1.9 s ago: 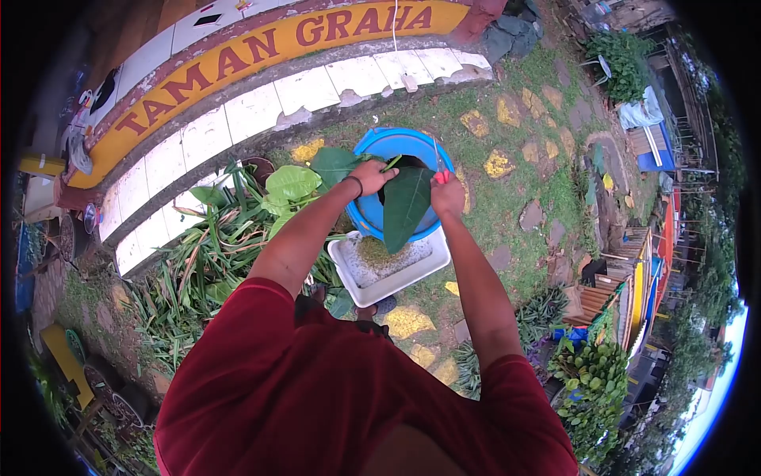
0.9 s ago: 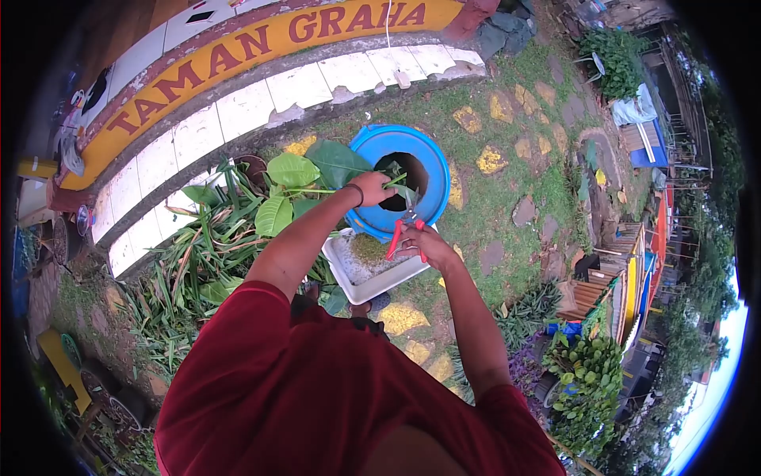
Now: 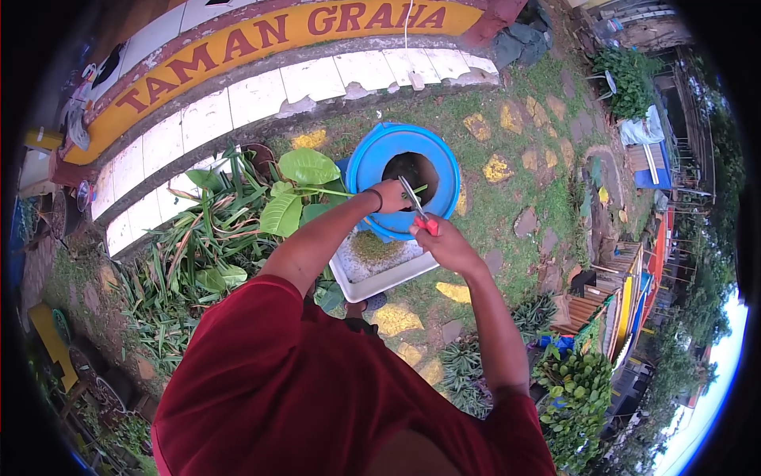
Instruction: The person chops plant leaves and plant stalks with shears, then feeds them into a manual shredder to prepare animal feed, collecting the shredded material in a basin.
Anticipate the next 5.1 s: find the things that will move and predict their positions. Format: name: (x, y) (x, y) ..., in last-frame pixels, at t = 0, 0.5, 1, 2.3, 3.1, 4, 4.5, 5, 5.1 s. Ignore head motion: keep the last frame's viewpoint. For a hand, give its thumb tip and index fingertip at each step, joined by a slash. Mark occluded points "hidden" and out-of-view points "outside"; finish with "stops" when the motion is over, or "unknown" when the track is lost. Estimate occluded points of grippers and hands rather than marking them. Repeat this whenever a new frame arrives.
red-handled shears: (423, 218) (454, 256) (455, 291) (396, 252) (386, 250) (396, 241) (393, 188) (409, 180) (434, 183)
bunch of leafy stems: (302, 190) (350, 155) (557, 210) (408, 193) (397, 189) (387, 185) (264, 121) (300, 212) (307, 221)
large light green leaf: hidden hidden hidden (465, 256) (455, 241) (456, 240) (462, 237) stops
sprig of dark green leaves: hidden hidden hidden (425, 156) (417, 152) (417, 152) (417, 152) (438, 151) (442, 154)
left hand: (414, 204)/(403, 203) outside/(431, 5) unknown
right hand: (412, 230)/(416, 234) (443, 260)/(439, 266) (442, 295)/(440, 299) (388, 255)/(385, 262) (378, 247)/(374, 254) (395, 252)/(407, 247) (399, 200)/(399, 188) (418, 189)/(414, 181) (436, 194)/(434, 186)

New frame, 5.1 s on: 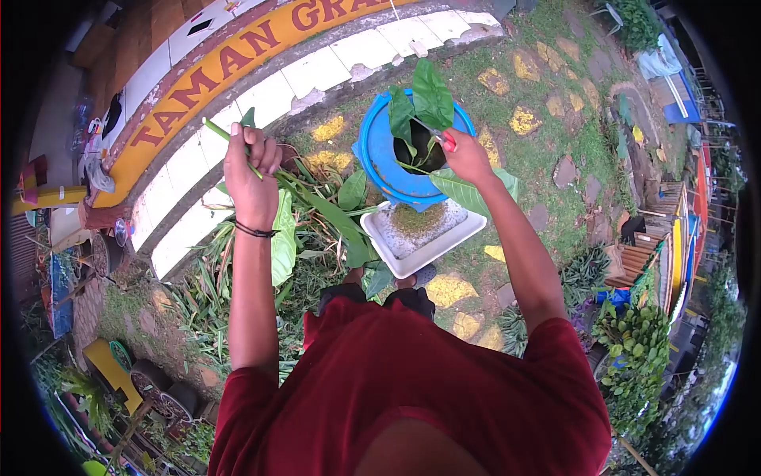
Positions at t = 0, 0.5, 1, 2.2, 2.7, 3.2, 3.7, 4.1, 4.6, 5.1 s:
red-handled shears: (442, 139) (512, 205) (522, 197) (514, 197) (509, 275) (499, 261) (489, 274) (494, 299) (502, 289) (492, 284)
bunch of leafy stems: (297, 196) (305, 225) (290, 238) (359, 183) (502, 89) (420, 142) (440, 169) (440, 164) (429, 151) (433, 157)
sprig of dark green leaves: (422, 102) (389, 119) (389, 119) hidden hidden hidden hidden hidden hidden hidden
left hand: (234, 126)/(251, 143) (237, 179)/(253, 192) (234, 199)/(249, 211) (198, 65)/(256, 78) outside (331, 125)/(344, 124) (421, 142)/(423, 142) (416, 139)/(422, 136) (426, 154)/(428, 137) (419, 165)/(427, 149)
right hand: (446, 149)/(443, 142) (499, 200)/(499, 207) (502, 191)/(502, 193) (490, 193)/(499, 190) (494, 270)/(494, 270) (486, 258)/(485, 258) (476, 270)/(477, 270) (483, 296)/(483, 296) (489, 286)/(489, 289) (480, 282)/(481, 285)

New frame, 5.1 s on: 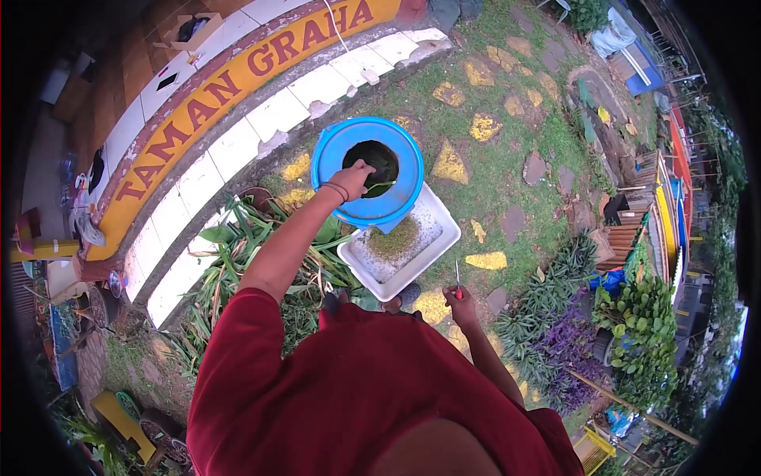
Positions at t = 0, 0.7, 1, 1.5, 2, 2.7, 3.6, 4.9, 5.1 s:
red-handled shears: (458, 289) (463, 302) (482, 285) (477, 292) (478, 290) (480, 291) (476, 285) (468, 277) (466, 279)
bunch of leafy stems: (378, 178) (381, 158) hidden hidden hidden hidden hidden hidden hidden
left hand: (366, 189)/(372, 172) (380, 167)/(384, 167) (373, 166)/(379, 167) (367, 178)/(368, 177) (365, 174)/(368, 175) (380, 191)/(382, 187) (359, 178)/(361, 178) (360, 172)/(360, 174) (361, 171)/(360, 172)
right hand: (445, 289)/(447, 292) (451, 302)/(453, 304) (468, 286)/(470, 289) (465, 291)/(467, 294) (466, 289)/(470, 292) (468, 291)/(470, 293) (465, 285)/(468, 287) (456, 279)/(461, 279) (454, 281)/(460, 282)

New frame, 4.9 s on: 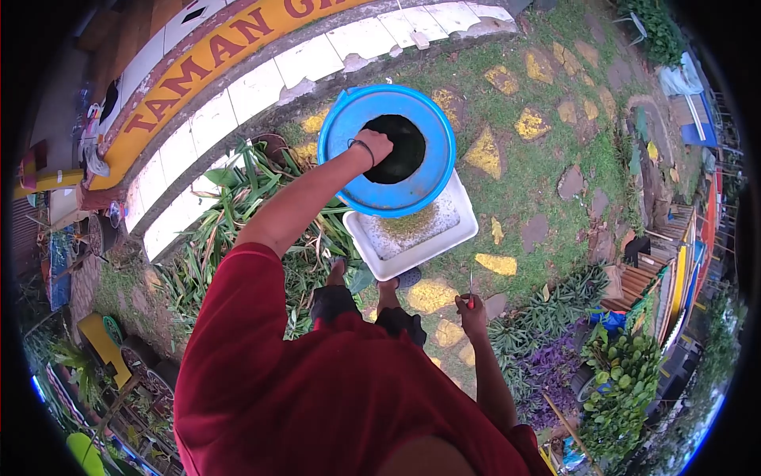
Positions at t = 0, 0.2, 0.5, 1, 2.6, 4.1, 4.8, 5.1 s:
red-handled shears: (471, 297) (467, 300) (467, 307) (470, 313) (429, 324) (362, 274) (387, 258) (420, 270)
long green stalk: hidden hidden hidden hidden hidden (312, 205) (253, 200) (184, 168)
left hand: (378, 150)/(378, 151) (380, 148)/(379, 148) (377, 147)/(377, 147) (382, 157)/(377, 150) (298, 238)/(299, 241) (316, 198)/(306, 201) (213, 184)/(220, 182) (64, 124)/(76, 124)
right hand: (457, 297)/(462, 297) (454, 300)/(460, 300) (454, 306)/(459, 306) (457, 312)/(462, 312) (423, 332)/(433, 330) (356, 280)/(365, 276) (382, 264)/(393, 258) (415, 281)/(426, 272)

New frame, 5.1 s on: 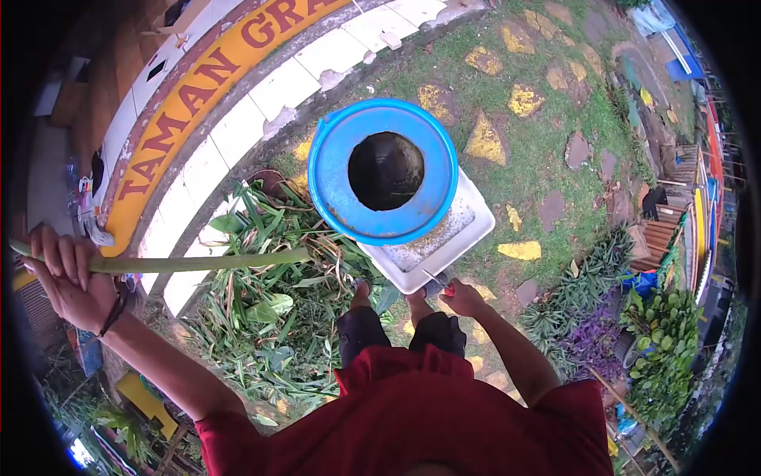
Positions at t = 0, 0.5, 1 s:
red-handled shears: (445, 286) (483, 320) (479, 306)
long green stalk: (167, 263) (410, 121) (451, 112)
left hand: (36, 259)/(46, 254) outside/(381, 15) (454, 108)/(432, 116)
right hand: (441, 298)/(451, 286) (478, 331)/(488, 327) (473, 315)/(483, 308)

